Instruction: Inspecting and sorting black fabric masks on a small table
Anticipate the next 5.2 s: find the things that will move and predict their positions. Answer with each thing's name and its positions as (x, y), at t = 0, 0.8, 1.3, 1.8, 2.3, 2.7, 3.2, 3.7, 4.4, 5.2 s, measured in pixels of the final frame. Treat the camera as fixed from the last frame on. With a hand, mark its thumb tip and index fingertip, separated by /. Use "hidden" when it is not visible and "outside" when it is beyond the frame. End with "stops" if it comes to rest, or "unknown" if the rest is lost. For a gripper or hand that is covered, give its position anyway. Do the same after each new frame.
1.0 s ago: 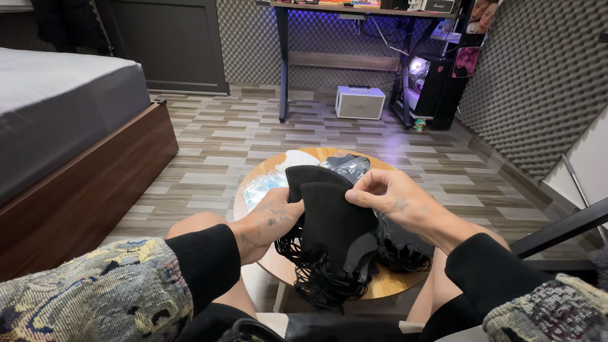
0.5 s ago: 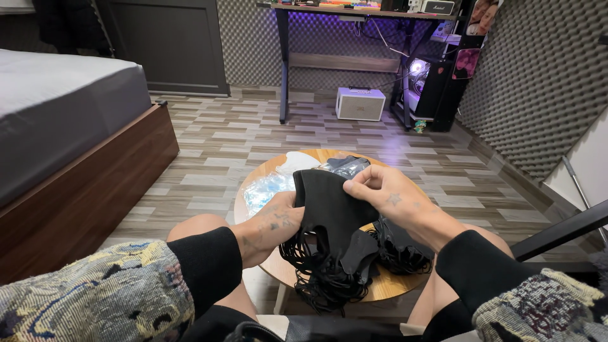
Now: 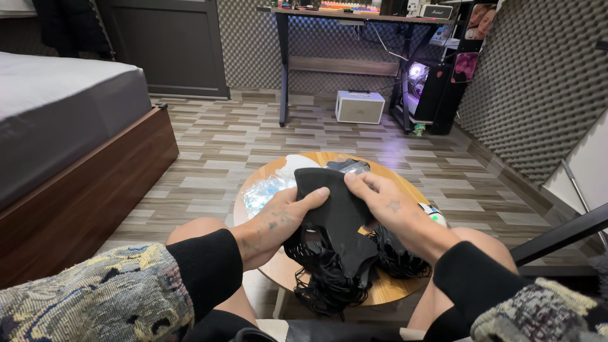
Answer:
stack of black fabric masks: (331, 201) (333, 213) (330, 210) (317, 201) (316, 200) (314, 200) (312, 200) (309, 194) (328, 199) (334, 206)
black fabric mask: (359, 254) (359, 254) (359, 254) (359, 254) (359, 254) (359, 254) (339, 249) (371, 258) (331, 205) hidden
left hand: (336, 188)/(334, 200) (313, 168)/(322, 169) (341, 205)/(336, 220) (313, 195)/(310, 208) (312, 194)/(307, 207) (310, 194)/(308, 206) (312, 195)/(307, 207) (304, 188)/(300, 201) (334, 205)/(328, 215) (331, 177)/(322, 192)
right hand: (346, 174)/(345, 191) (347, 193)/(346, 213) (344, 186)/(337, 195) (341, 255)/(351, 236) (338, 264)/(346, 261) (352, 257)/(359, 241) (348, 232)/(351, 225) (388, 223)/(385, 229) (354, 192)/(360, 194) (352, 184)/(349, 198)

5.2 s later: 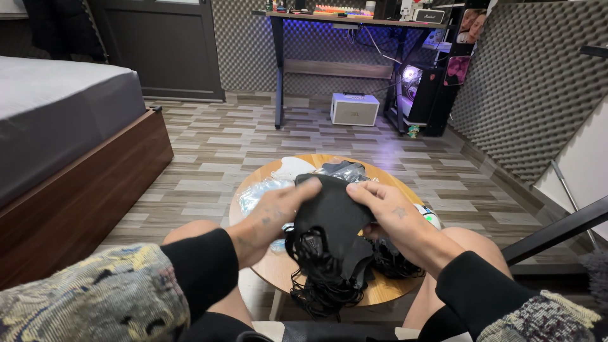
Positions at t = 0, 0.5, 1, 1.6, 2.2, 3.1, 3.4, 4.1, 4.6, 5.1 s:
stack of black fabric masks: (331, 207) (326, 209) (308, 196) (302, 188) (303, 188) (306, 185) (317, 196) (326, 202) (331, 204) (330, 204)
black fabric mask: (356, 255) (356, 255) (356, 255) (356, 255) (356, 255) (330, 225) (325, 202) hidden hidden hidden
left hand: (328, 178)/(319, 193) (298, 158)/(308, 168) (306, 184)/(302, 197) (293, 178)/(298, 188) (293, 178)/(297, 186) (309, 186)/(305, 201) (323, 196)/(319, 211) (329, 186)/(329, 203) (309, 153)/(315, 156) (300, 144)/(307, 169)
right hand: (348, 185)/(345, 199) (341, 187)/(343, 207) (357, 175)/(341, 197) (329, 271)/(337, 264) (344, 263)/(354, 245) (342, 205)/(342, 206) (340, 185)/(345, 181) (331, 175)/(331, 183) (341, 183)/(341, 201) (340, 181)/(334, 197)

